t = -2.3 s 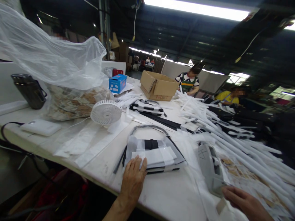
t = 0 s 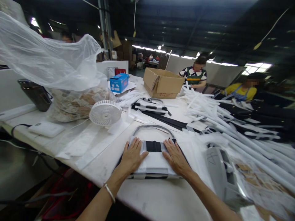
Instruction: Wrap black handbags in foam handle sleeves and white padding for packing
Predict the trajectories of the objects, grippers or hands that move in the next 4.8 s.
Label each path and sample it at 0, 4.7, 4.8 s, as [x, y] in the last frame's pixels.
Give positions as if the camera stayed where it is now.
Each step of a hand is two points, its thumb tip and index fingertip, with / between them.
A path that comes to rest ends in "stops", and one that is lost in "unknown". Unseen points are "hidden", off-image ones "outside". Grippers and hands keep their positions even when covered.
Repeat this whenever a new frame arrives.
black handbag wrapped in white padding: [153, 158] [153, 158] [156, 164]
coiled strap in plastic wrap: hidden [201, 124] [183, 136]
right hand: [164, 152]/[163, 141] [209, 122]/[212, 112] [189, 133]/[186, 118]

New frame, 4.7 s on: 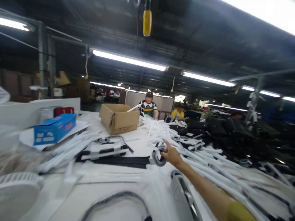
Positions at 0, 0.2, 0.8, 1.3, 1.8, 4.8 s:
black handbag wrapped in white padding: [121, 215] outside outside outside stops
coiled strap in plastic wrap: [159, 157] [143, 185] outside outside outside outside
right hand: [163, 152]/[163, 141] [148, 176]/[143, 158] outside/[99, 220] [101, 214]/[101, 208] [97, 212]/[99, 206] outside

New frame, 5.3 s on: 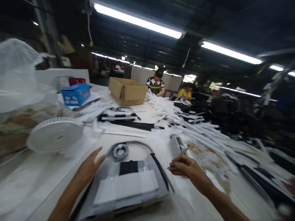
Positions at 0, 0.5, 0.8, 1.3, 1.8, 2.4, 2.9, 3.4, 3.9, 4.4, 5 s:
small paper wrapping strip: [181, 155] [120, 146] [120, 150] [121, 155] [118, 151] [121, 157] [118, 149] [122, 149] [120, 147] [119, 143] [120, 138]
left hand: [102, 155]/[102, 149] [116, 152]/[118, 141] [114, 151]/[117, 142] [114, 149]/[117, 143] [115, 149]/[116, 145] [114, 146]/[116, 143] [116, 146]/[117, 143] [117, 146]/[117, 144] [117, 150]/[118, 146] [122, 138]/[120, 143] [122, 140]/[119, 143]
right hand: [173, 162]/[172, 162] [123, 147]/[123, 146] [122, 150]/[121, 152] [121, 153]/[121, 156] [120, 150]/[119, 152] [120, 157]/[120, 160] [120, 150]/[120, 152] [125, 145]/[124, 147] [122, 146]/[120, 145] [122, 143]/[118, 141] [120, 144]/[119, 146]

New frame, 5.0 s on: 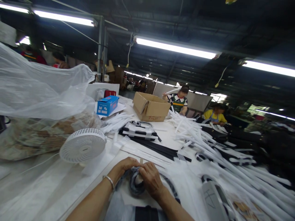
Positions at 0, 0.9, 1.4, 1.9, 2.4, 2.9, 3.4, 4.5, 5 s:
coiled strap in plastic wrap: [137, 182] [137, 187] [137, 187] [137, 188] [137, 187] [136, 187] [137, 188] [137, 181] [136, 181]
small paper wrapping strip: [141, 162] [138, 168] [138, 167] [138, 168] [138, 172] [137, 175] [138, 176] [138, 171] [137, 172]
left hand: [142, 165]/[138, 168] [138, 166]/[135, 169] [138, 166]/[135, 169] [140, 168]/[136, 171] [137, 177]/[138, 173] [135, 176]/[138, 172] [135, 177]/[138, 173] [136, 174]/[137, 170] [136, 174]/[135, 170]
right hand: [140, 172]/[138, 173] [139, 170]/[140, 166] [138, 176]/[137, 175] [140, 179]/[136, 173] [139, 178]/[140, 167] [141, 173]/[138, 173] [141, 175]/[139, 176] outside outside

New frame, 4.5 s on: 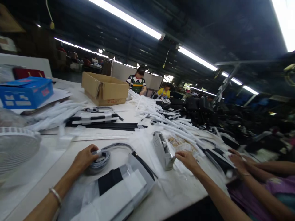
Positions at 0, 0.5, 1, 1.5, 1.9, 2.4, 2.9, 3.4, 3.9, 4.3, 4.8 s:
coiled strap in plastic wrap: [98, 161] [98, 161] [97, 159] [98, 161] [98, 163] [95, 167] [97, 166] [97, 165] [96, 166] [96, 166] [100, 161]
small paper wrapping strip: [99, 153] [97, 154] [96, 153] [96, 154] [96, 154] [94, 157] [95, 156] [96, 155] [97, 155] [98, 154] [100, 153]
piece of clear tape: hidden [170, 156] [175, 160] [179, 168] [97, 159] [95, 158] [98, 157] [97, 156] hidden hidden hidden
left hand: [96, 155]/[97, 152] [96, 156]/[95, 154] [95, 155]/[94, 153] [94, 157]/[94, 154] [94, 158]/[93, 155] [94, 158]/[95, 155] [93, 160]/[95, 155] [96, 157]/[95, 155] [94, 158]/[94, 154] [94, 157]/[93, 155] [67, 179]/[72, 172]
right hand: [174, 154]/[174, 155] [173, 154]/[172, 156] [178, 158]/[177, 162] [175, 164]/[177, 170] [99, 154]/[102, 158] [97, 156]/[97, 160] [96, 154]/[98, 159] [99, 156]/[102, 160] [98, 157]/[94, 152] [97, 157]/[96, 155] [109, 171]/[105, 159]

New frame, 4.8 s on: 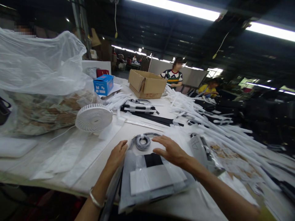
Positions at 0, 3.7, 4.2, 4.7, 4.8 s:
brown hang tag with clear packet: hidden [245, 156] [189, 173] [189, 178] [187, 179]
right hand: [155, 150]/[151, 140] [258, 150]/[261, 152] [214, 158]/[214, 161] [212, 165]/[212, 164] [210, 170]/[209, 164]

